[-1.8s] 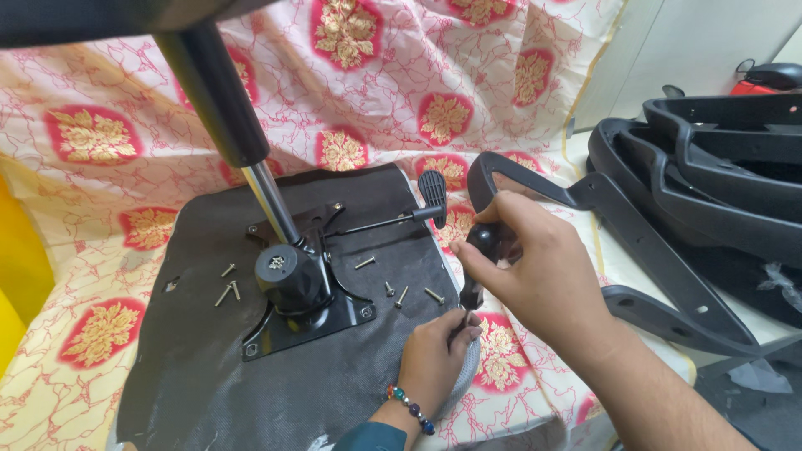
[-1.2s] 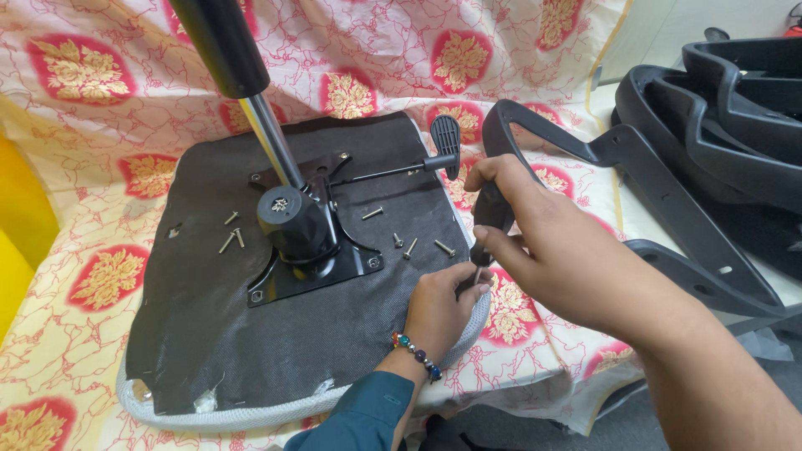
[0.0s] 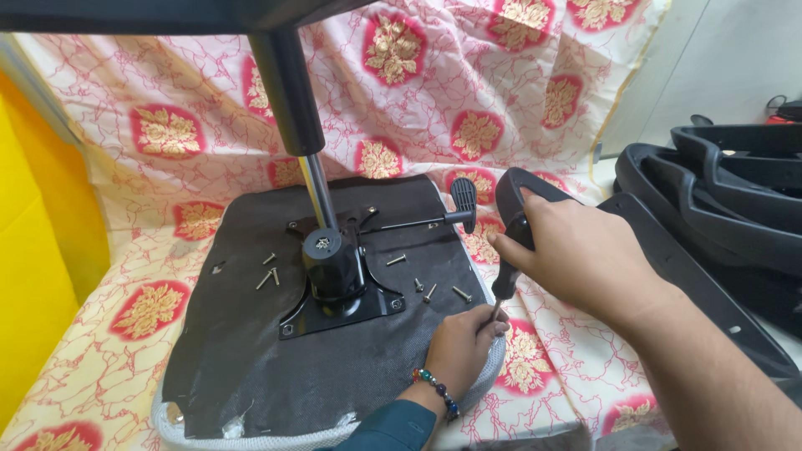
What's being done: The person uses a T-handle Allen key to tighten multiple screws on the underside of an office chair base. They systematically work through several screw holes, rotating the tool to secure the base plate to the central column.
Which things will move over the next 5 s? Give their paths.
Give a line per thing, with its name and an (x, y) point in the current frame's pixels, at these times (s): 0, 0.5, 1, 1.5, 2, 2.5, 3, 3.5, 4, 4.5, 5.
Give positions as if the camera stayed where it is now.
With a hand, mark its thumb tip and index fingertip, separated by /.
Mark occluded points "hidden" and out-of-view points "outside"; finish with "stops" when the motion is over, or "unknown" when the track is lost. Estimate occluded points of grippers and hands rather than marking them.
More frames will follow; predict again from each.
black-handled screwdriver: (510, 263) (504, 270) (496, 274) (507, 271) (505, 270) (495, 285) (500, 274) (499, 274) (500, 274) (499, 271) (497, 277)
right hand: (495, 244)/(531, 216) (495, 258)/(498, 222) (489, 255)/(503, 246) (494, 252)/(525, 215) (486, 235)/(519, 232) (480, 274)/(470, 250) (486, 247)/(510, 240) (477, 244)/(522, 254) (490, 268)/(500, 244) (492, 261)/(490, 231) (473, 258)/(518, 248)

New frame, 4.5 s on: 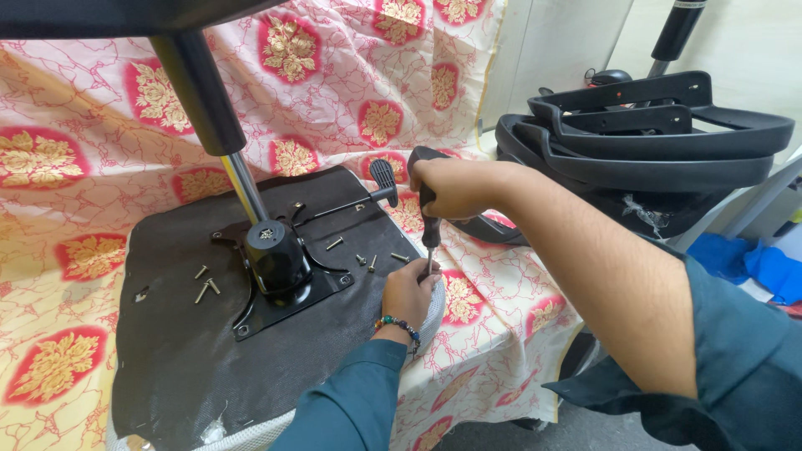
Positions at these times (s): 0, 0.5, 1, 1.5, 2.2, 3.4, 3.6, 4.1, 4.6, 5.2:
right hand: (425, 214)/(418, 193) (409, 215)/(442, 202) (430, 210)/(443, 195) (439, 218)/(449, 217) (421, 225)/(410, 213) (423, 216)/(423, 195) (424, 206)/(453, 207) (433, 224)/(429, 202) (413, 220)/(433, 206) (413, 212)/(451, 212)

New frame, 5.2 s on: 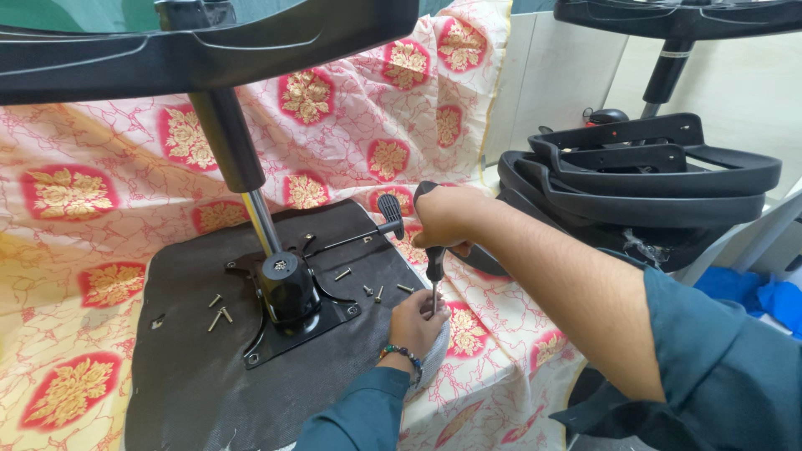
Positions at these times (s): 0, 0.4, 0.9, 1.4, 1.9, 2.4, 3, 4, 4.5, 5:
left hand: (449, 309)/(442, 297) (454, 262)/(441, 257) (469, 273)/(466, 270) (452, 266)/(441, 270) (458, 267)/(444, 253) (466, 286)/(457, 278) (438, 332)/(432, 320) (443, 320)/(437, 317) (440, 329)/(430, 305) (439, 323)/(432, 317)
right hand: (422, 246)/(458, 247) (408, 240)/(428, 244) (414, 239)/(399, 244) (407, 222)/(433, 254) (423, 210)/(417, 241) (415, 228)/(440, 254) (399, 228)/(398, 264) (433, 270)/(418, 243) (411, 250)/(445, 244) (443, 257)/(423, 250)

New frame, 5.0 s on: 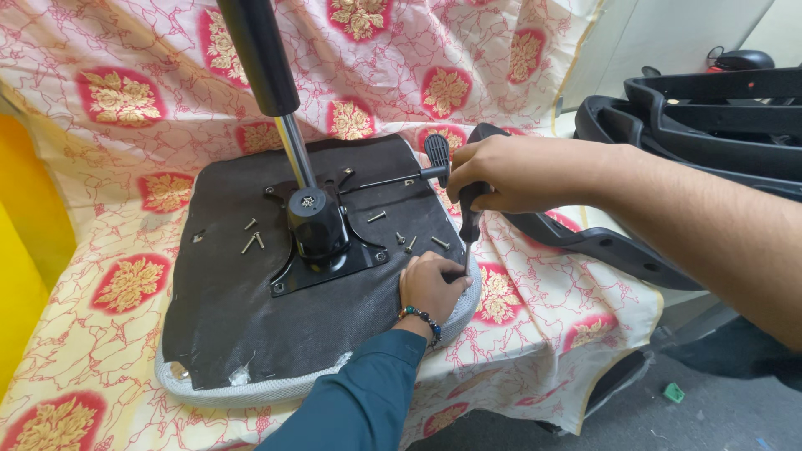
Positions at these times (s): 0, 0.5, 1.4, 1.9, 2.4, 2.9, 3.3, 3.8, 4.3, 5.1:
black-handled screwdriver: (471, 215) (482, 213) (473, 214) (468, 212) (468, 231) (470, 215) (472, 214) (449, 231) (451, 222) (421, 265)
left hand: (468, 281)/(461, 273) (469, 281)/(463, 275) (467, 278)/(463, 275) (465, 278)/(460, 276) (469, 280)/(463, 276) (467, 278)/(463, 275) (465, 279)/(460, 275) (466, 280)/(458, 279) (463, 282)/(456, 278) (235, 269)/(236, 263)
right hand: (478, 214)/(457, 203) (479, 215)/(483, 195) (483, 215)/(452, 206) (474, 219)/(474, 198) (462, 242)/(458, 199) (477, 219)/(453, 203) (462, 211)/(474, 190) (420, 225)/(449, 210) (436, 241)/(458, 239) (416, 253)/(387, 264)

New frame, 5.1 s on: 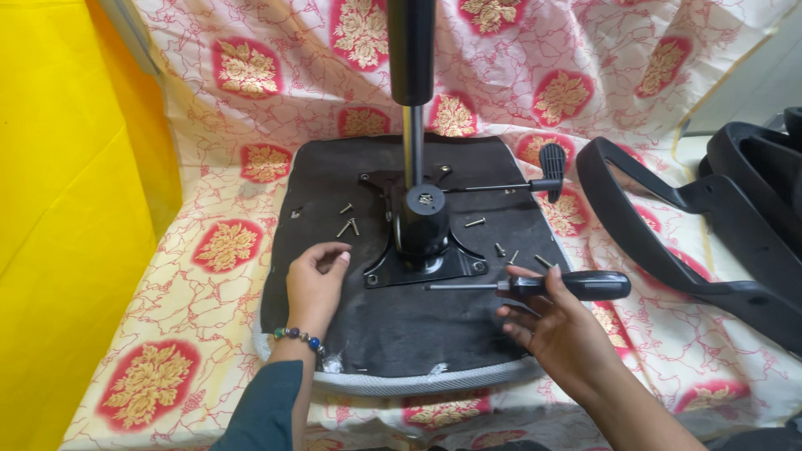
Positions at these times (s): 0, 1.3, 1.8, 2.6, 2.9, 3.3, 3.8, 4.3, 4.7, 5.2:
black-handled screwdriver: (558, 286) (496, 290) (495, 290) (491, 293) (491, 292) (491, 290) (490, 290) (489, 287) (478, 262) (439, 237)
silver screw: (343, 229) (368, 271) (377, 273) (373, 276) (368, 277) (362, 278) (371, 278) (375, 278) stops
left hand: (346, 255)/(346, 249) (370, 272)/(371, 263) (378, 276)/(380, 267) (375, 279)/(377, 268) (369, 278)/(374, 262) (359, 279)/(361, 268) (372, 278)/(375, 276) stops
right hand: (556, 273)/(513, 278) (498, 279)/(480, 269) (497, 278)/(479, 270) (477, 289)/(472, 273) (478, 290)/(472, 274) (480, 289)/(473, 272) (481, 289)/(474, 274) (479, 286)/(468, 272) (445, 265)/(447, 256) (403, 251)/(413, 243)

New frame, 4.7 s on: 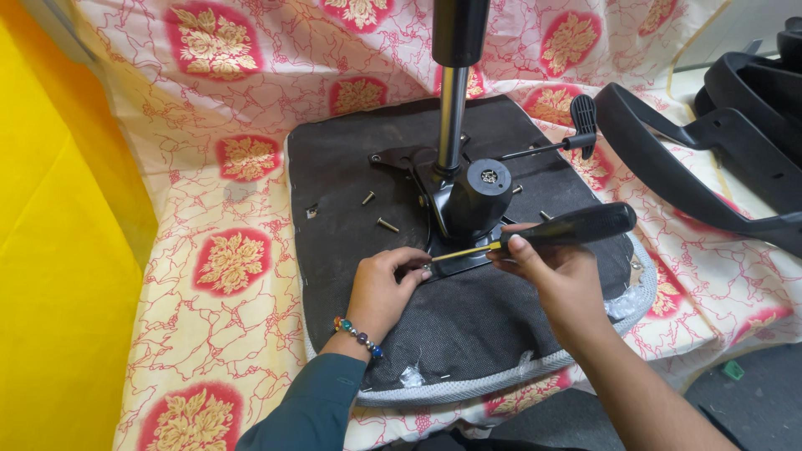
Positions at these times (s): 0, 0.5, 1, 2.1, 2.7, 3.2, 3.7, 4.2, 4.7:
black-handled screwdriver: (551, 233) (513, 212) (426, 193) (435, 184) (440, 192) (425, 186) (423, 182) (415, 204) (426, 182)
left hand: (427, 272)/(426, 257) (427, 272)/(430, 259) (440, 276)/(426, 259) (435, 266)/(434, 255) (437, 264)/(433, 252) (432, 258)/(425, 247) (434, 262)/(429, 258) (430, 259)/(429, 251) (430, 250)/(434, 236)
right hand: (517, 241)/(508, 232) (476, 233)/(478, 223) (409, 222)/(421, 197) (425, 218)/(416, 188) (408, 218)/(418, 190) (406, 220)/(420, 183) (413, 227)/(437, 201) (421, 237)/(400, 216) (414, 223)/(420, 177)

